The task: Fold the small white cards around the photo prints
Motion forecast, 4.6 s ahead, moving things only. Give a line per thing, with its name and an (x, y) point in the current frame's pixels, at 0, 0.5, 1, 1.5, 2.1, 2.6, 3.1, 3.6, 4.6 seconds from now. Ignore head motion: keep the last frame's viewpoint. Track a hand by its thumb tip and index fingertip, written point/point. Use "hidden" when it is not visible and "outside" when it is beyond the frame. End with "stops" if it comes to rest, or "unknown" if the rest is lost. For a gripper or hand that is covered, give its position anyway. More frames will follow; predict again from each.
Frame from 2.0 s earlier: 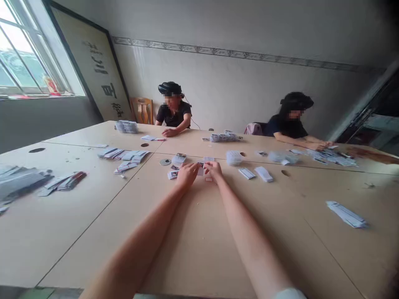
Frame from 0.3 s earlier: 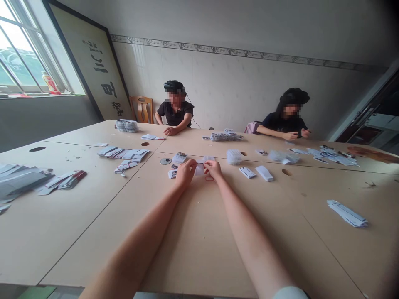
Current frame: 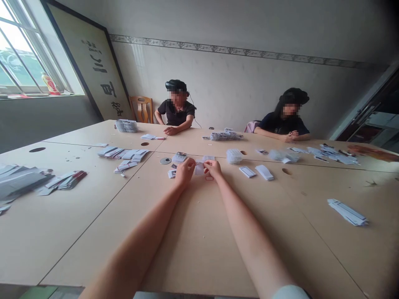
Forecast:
translucent white card: (199, 169) (199, 168) (199, 168) (200, 169) (200, 168) (200, 168) (200, 168) (201, 167) (243, 149)
small black and white sticker: (195, 163) (193, 162) (192, 161) stops
left hand: (194, 164)/(195, 164) (193, 164)/(193, 163) (191, 163)/(192, 163) (192, 161)/(192, 162) (190, 163)/(191, 162) (188, 163)/(190, 161) (188, 163)/(190, 162) (185, 160)/(188, 158) (189, 162)/(192, 160)
right hand: (203, 164)/(203, 166) (203, 164)/(203, 166) (204, 164)/(203, 165) (204, 165)/(203, 165) (204, 165)/(203, 166) (204, 165)/(203, 166) (204, 164)/(203, 165) (205, 165)/(204, 165) (246, 151)/(248, 147)

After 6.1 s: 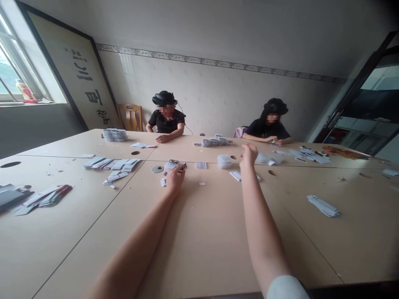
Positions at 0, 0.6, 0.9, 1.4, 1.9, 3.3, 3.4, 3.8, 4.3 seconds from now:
small black and white sticker: (185, 166) (190, 169) (193, 169) (206, 158) (198, 160) (201, 154) (202, 153) (207, 159) (210, 165)
small clear plastic case: (201, 165) (201, 165) (201, 165) (201, 165) (201, 165) (201, 165) (201, 165) (198, 171) (205, 177)
left hand: (183, 171)/(184, 165) (189, 173)/(191, 166) (191, 175)/(193, 167) (187, 175)/(190, 167) (186, 176)/(189, 167) (186, 177)/(190, 168) (185, 177)/(190, 168) (195, 174)/(193, 166) (204, 177)/(198, 180)

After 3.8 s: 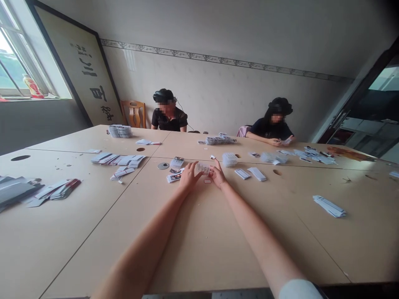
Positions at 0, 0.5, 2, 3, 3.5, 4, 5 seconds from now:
small clear plastic case: (203, 169) (210, 175) (207, 173) (210, 176) stops
left hand: (201, 171)/(198, 164) (210, 175)/(203, 178) (209, 176)/(202, 176) (210, 178)/(206, 181) stops
right hand: (211, 166)/(213, 158) (217, 166)/(215, 164) (209, 172)/(214, 164) stops

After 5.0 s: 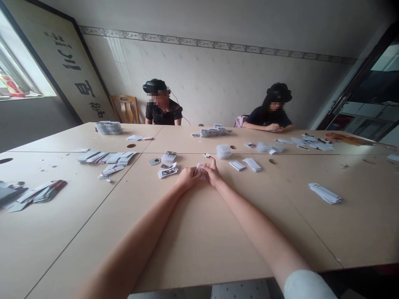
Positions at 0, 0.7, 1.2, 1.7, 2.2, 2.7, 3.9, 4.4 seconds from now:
left hand: (202, 171)/(198, 178) (202, 171)/(196, 177) (201, 172)/(198, 178) (201, 172)/(195, 178) (198, 167)/(193, 169) (194, 167)/(195, 162) (194, 164)/(194, 164) (193, 164)/(194, 164)

